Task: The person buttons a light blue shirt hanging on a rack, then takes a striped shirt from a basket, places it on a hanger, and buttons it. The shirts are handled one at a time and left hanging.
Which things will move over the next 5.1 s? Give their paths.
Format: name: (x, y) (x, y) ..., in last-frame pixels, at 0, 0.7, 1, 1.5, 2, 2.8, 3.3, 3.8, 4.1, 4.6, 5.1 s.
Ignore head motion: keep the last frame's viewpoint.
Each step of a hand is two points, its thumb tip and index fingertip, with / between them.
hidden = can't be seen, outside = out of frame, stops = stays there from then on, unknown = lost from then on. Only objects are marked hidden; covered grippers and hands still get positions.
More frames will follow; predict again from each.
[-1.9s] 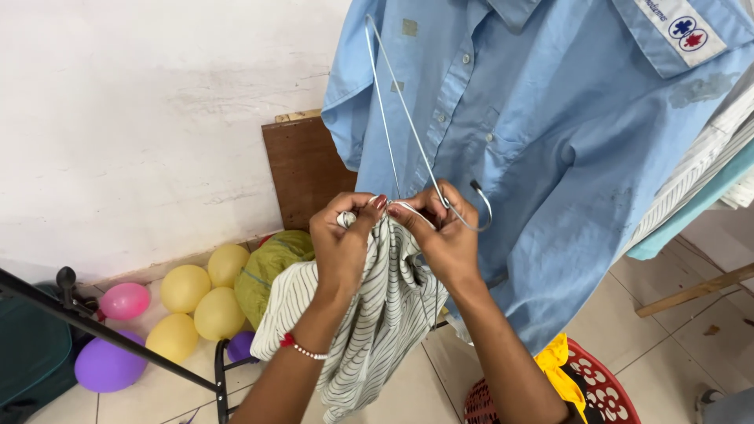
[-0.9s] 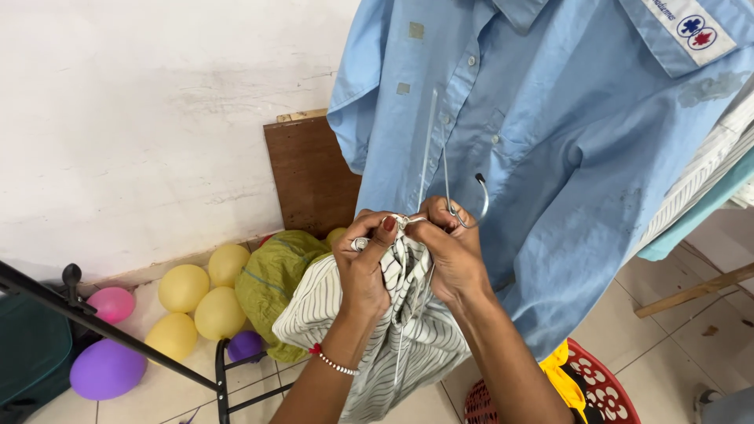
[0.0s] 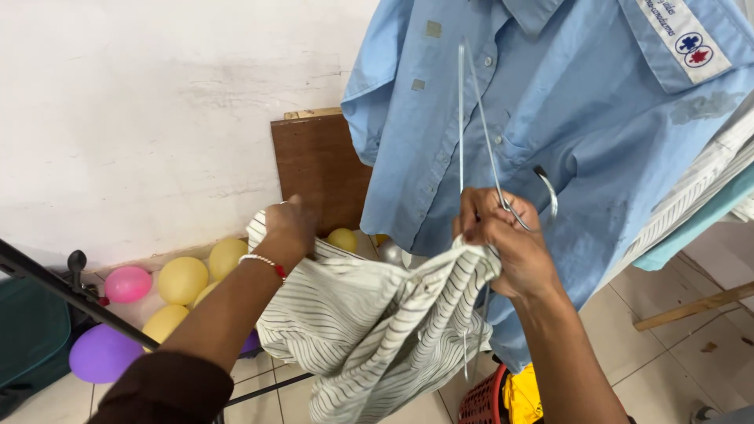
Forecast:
white striped shirt: (377, 324) (363, 300) (350, 290) (375, 274) (345, 285) (304, 274) (320, 263) (328, 266) (324, 270) (323, 263) (332, 257)
metal wire hanger: (481, 198) (457, 305) (445, 296) (407, 242) (377, 233) (331, 182) (276, 174) (311, 177) (325, 177) (322, 169) (329, 170)
left hand: (310, 242)/(305, 212) (353, 176)/(349, 184) (396, 206)/(382, 195) (401, 227)/(406, 212) (358, 215)/(351, 217) (303, 154)/(281, 183) (267, 165)/(245, 180) (304, 153)/(280, 166) (323, 149)/(303, 159) (321, 144)/(295, 154) (325, 142)/(293, 163)
right hand: (473, 233)/(503, 233) (472, 337)/(504, 331) (455, 281)/(471, 307) (412, 205)/(426, 237) (415, 204)/(395, 228) (338, 258)/(348, 246) (430, 190)/(421, 189) (454, 156)/(453, 158) (434, 177)/(435, 172) (417, 241)/(445, 224) (450, 171)/(443, 159)

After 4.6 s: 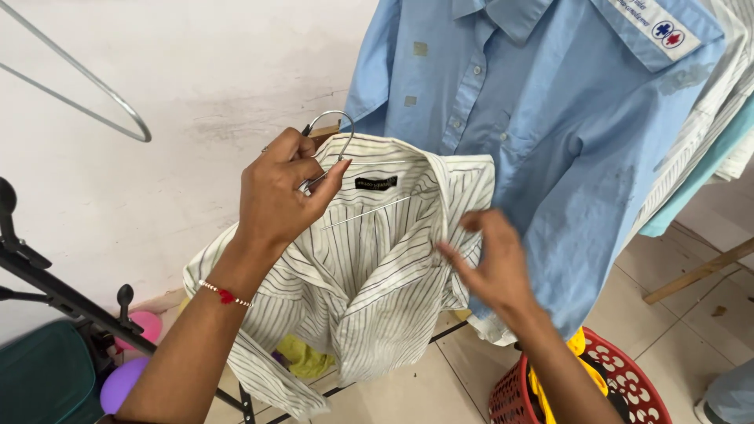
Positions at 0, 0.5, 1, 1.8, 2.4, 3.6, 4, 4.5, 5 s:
white striped shirt: (359, 277) (365, 270) (378, 265) (374, 240) (368, 259) (363, 247) (352, 247) (356, 255) (363, 258)
metal wire hanger: (348, 188) (354, 188) (363, 172) (398, 154) (382, 173) (366, 160) (367, 163) (371, 169) (372, 162)
left hand: (345, 165)/(320, 177) (348, 163)/(319, 186) (359, 144)/(332, 156) (222, 209)/(227, 199) (335, 178)/(339, 174) (365, 115)/(376, 115) (373, 115)/(380, 115) (384, 113)/(382, 127) (384, 109)/(380, 122)
right hand: (440, 244)/(465, 224) (463, 175)/(455, 165) (453, 183)/(459, 166) (483, 158)/(481, 150) (474, 179)/(476, 168) (439, 174)/(444, 156) (412, 150)/(415, 143) (403, 189)/(412, 188) (376, 182)/(383, 171)

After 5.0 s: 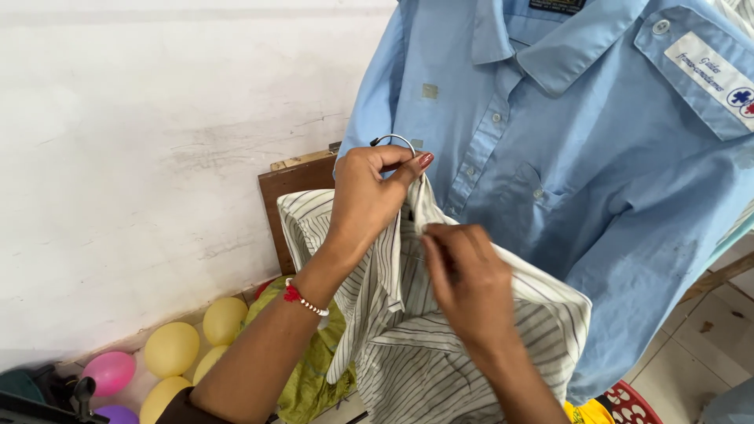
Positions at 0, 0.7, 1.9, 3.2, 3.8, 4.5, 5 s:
white striped shirt: (412, 324) (397, 299) (397, 280) (403, 285) (399, 293) (403, 301) (404, 296)
metal wire hanger: (412, 212) (399, 192) (426, 167) (408, 183) (410, 185) (404, 190) (417, 183)
left hand: (427, 157)/(419, 168) (343, 172)/(322, 144) (259, 200)/(273, 206) (361, 167)/(363, 180) (356, 154)/(360, 180) (391, 175)/(404, 150) (356, 179)/(369, 160)
right hand: (423, 238)/(432, 227) (487, 205)/(488, 210) (475, 153)/(510, 164) (459, 160)/(485, 182) (461, 163)/(487, 182) (468, 163)/(480, 188) (452, 182)/(458, 178)

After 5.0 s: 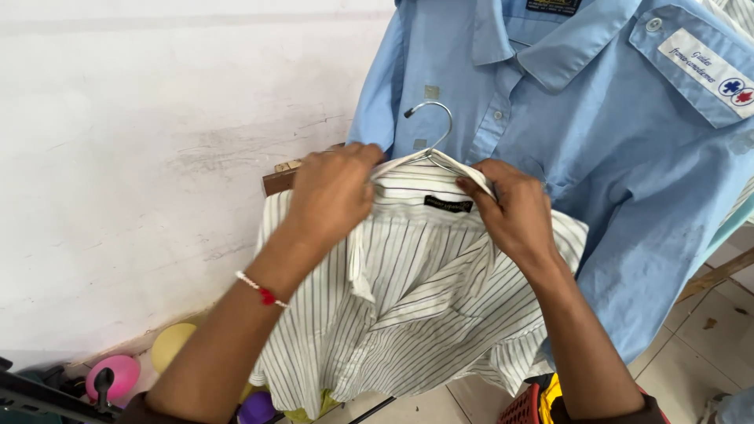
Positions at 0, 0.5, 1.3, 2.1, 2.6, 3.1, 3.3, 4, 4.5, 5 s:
white striped shirt: (412, 294) (425, 292) (419, 288) (423, 284) (396, 290) (363, 276) (363, 276) (367, 284) (382, 263) (482, 203)
metal wire hanger: (424, 183) (429, 188) (448, 179) (434, 176) (404, 184) (361, 171) (357, 171) (366, 170) (406, 118) outside
left hand: (364, 179)/(377, 160) (353, 226)/(352, 207) (313, 218)/(301, 209) (335, 211)/(323, 174) (327, 188)/(336, 182) (280, 158)/(286, 153) (277, 152)/(283, 149) (279, 144)/(285, 140) (308, 95)/(298, 89) outside
right hand: (459, 181)/(464, 177) (478, 184)/(460, 156) (497, 174)/(492, 164) (481, 174)/(476, 165) (508, 210)/(517, 169) (522, 219)/(514, 219) (519, 218)/(513, 224) (542, 202)/(525, 199) (516, 175)/(499, 174) (705, 114)/(706, 89)

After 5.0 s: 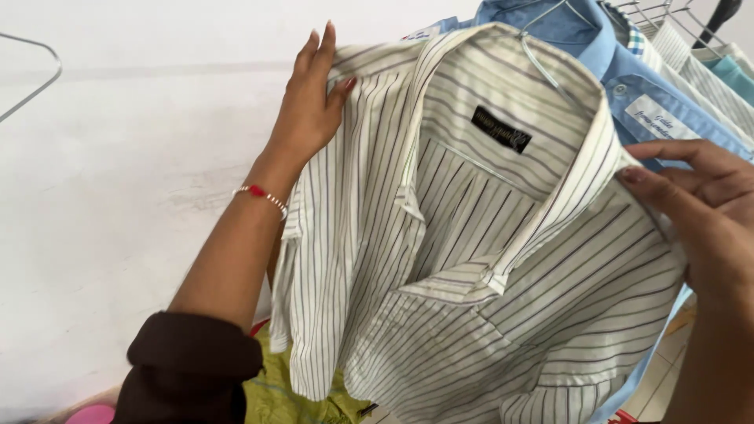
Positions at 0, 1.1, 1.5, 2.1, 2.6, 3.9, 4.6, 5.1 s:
white striped shirt: (459, 253) (485, 238) (462, 247) (485, 250) (487, 260) (499, 258) stops
metal wire hanger: (512, 88) (514, 50) (504, 132) stops
left hand: (348, 82)/(327, 25) (377, 113)/(355, 56) (409, 153)/(405, 88) (419, 206)/(400, 178) (356, 168)/(322, 149) (323, 91)/(344, 96) (428, 290)/(426, 280) (421, 307)/(423, 296)
right hand: (631, 174)/(630, 155) (622, 124)/(627, 110) (555, 178)/(570, 123) (492, 240)/(547, 205) (499, 239)/(504, 218) (508, 233)/(596, 190) (465, 293)/(476, 292) (430, 291)/(438, 286)

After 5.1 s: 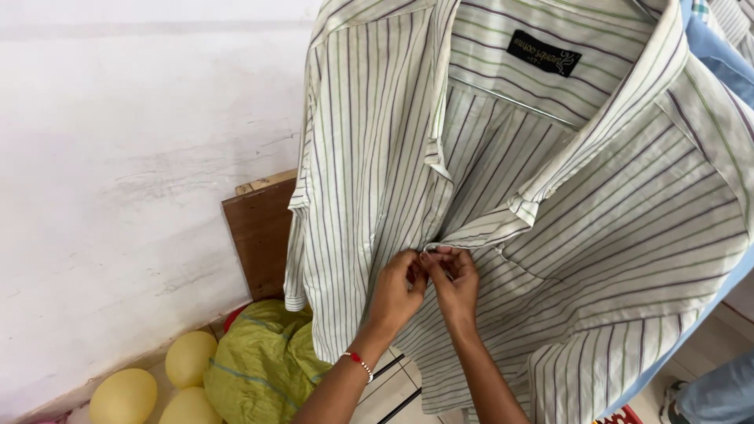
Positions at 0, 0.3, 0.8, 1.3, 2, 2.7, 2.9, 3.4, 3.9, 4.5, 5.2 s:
white striped shirt: (507, 218) (513, 216) (507, 220) (506, 222) (511, 228) (510, 229) (509, 232) (507, 235) (502, 229) (496, 227) (482, 235)
left hand: (421, 275)/(422, 263) (406, 264)/(419, 243) (428, 256)/(424, 250) (413, 253)/(419, 250) (414, 266)/(419, 258) (405, 295)/(408, 292) (400, 296)/(405, 290) (390, 306)/(405, 295) (394, 303)/(404, 293) (389, 314)/(385, 308) (378, 332)/(377, 341)
right hand: (428, 257)/(436, 251) (420, 255)/(435, 253) (436, 265)/(434, 256) (432, 268)/(430, 259) (428, 282)/(441, 276) (418, 302)/(414, 298) (417, 302)/(411, 303) (418, 307)/(414, 303) (422, 300)/(420, 304) (389, 335)/(395, 337) (392, 339)/(388, 335)

